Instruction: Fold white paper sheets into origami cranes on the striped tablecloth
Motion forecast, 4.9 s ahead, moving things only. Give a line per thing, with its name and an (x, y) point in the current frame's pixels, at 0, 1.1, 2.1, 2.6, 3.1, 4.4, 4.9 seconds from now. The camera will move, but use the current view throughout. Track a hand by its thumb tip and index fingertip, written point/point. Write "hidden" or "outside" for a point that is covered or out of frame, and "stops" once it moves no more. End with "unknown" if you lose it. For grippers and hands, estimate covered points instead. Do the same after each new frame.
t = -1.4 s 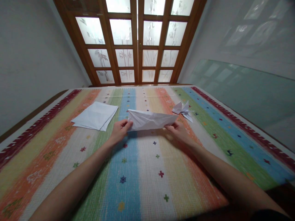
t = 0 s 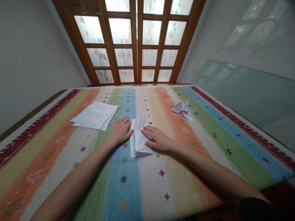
white paper sheet: (140, 136) (142, 133) (143, 127) (142, 126) (143, 127) (141, 127) (140, 125)
left hand: (132, 130)/(132, 122) (146, 154)/(146, 136) (142, 139)/(141, 140) (143, 131)/(143, 125) (146, 135)/(149, 124) (152, 146)/(146, 142) (146, 131)/(143, 133)
right hand: (145, 144)/(141, 132) (143, 119)/(142, 116) (154, 143)/(155, 135) (155, 132)/(155, 132) (157, 135)/(154, 128) (155, 140)/(150, 141) (158, 132)/(160, 136)

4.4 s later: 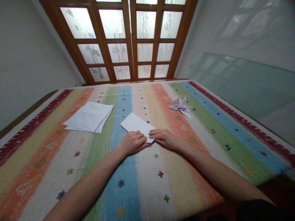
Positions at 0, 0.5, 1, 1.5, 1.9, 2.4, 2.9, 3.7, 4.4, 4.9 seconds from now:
white paper sheet: (138, 127) (137, 125) (137, 124) (136, 124) (136, 124) (138, 126) (137, 124) (145, 119) (143, 136) (142, 134)
left hand: (150, 146)/(144, 142) (144, 130)/(141, 133) (142, 127)/(139, 128) (140, 126)/(139, 128) (145, 133)/(148, 131) (145, 138)/(147, 129) (146, 136)/(143, 136) (141, 118)/(139, 118) (139, 138)/(140, 128) (140, 139)/(141, 128)
right hand: (153, 140)/(148, 140) (155, 131)/(158, 135) (154, 128)/(157, 130) (155, 128)/(157, 130) (155, 128)/(159, 129) (161, 127)/(163, 128) (155, 139)/(152, 138) (153, 138)/(151, 128) (155, 142)/(149, 141) (149, 131)/(152, 133)

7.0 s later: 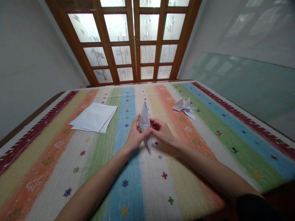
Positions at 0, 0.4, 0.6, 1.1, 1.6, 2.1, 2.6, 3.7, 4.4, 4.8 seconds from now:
white paper sheet: (145, 124) (144, 128) (144, 129) (145, 129) (145, 130) (151, 125) (153, 125) (156, 123) (149, 136) (150, 136)
left hand: (151, 129)/(141, 114) (153, 133)/(146, 116) (153, 133)/(147, 118) (149, 131)/(148, 118) (147, 131)/(146, 115) (154, 138)/(146, 116) (155, 142)/(150, 118) (154, 140)/(152, 119) (144, 142)/(150, 132) (151, 147)/(151, 128)
right hand: (146, 129)/(144, 120) (145, 139)/(143, 120) (145, 139)/(143, 119) (145, 138)/(142, 119) (146, 137)/(142, 120) (149, 128)/(159, 109) (151, 124)/(163, 110) (153, 123)/(157, 119) (158, 138)/(150, 133) (154, 146)/(154, 134)

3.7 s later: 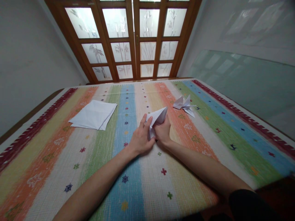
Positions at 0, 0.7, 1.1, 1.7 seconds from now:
white paper sheet: (155, 120) (148, 134) stops
left hand: (153, 138)/(152, 117) (144, 140)/(149, 129) (150, 144)/(151, 125) (149, 143)/(149, 124)
right hand: (152, 120)/(156, 116) (158, 136)/(150, 130) (154, 143)/(153, 132) (150, 147)/(153, 132)

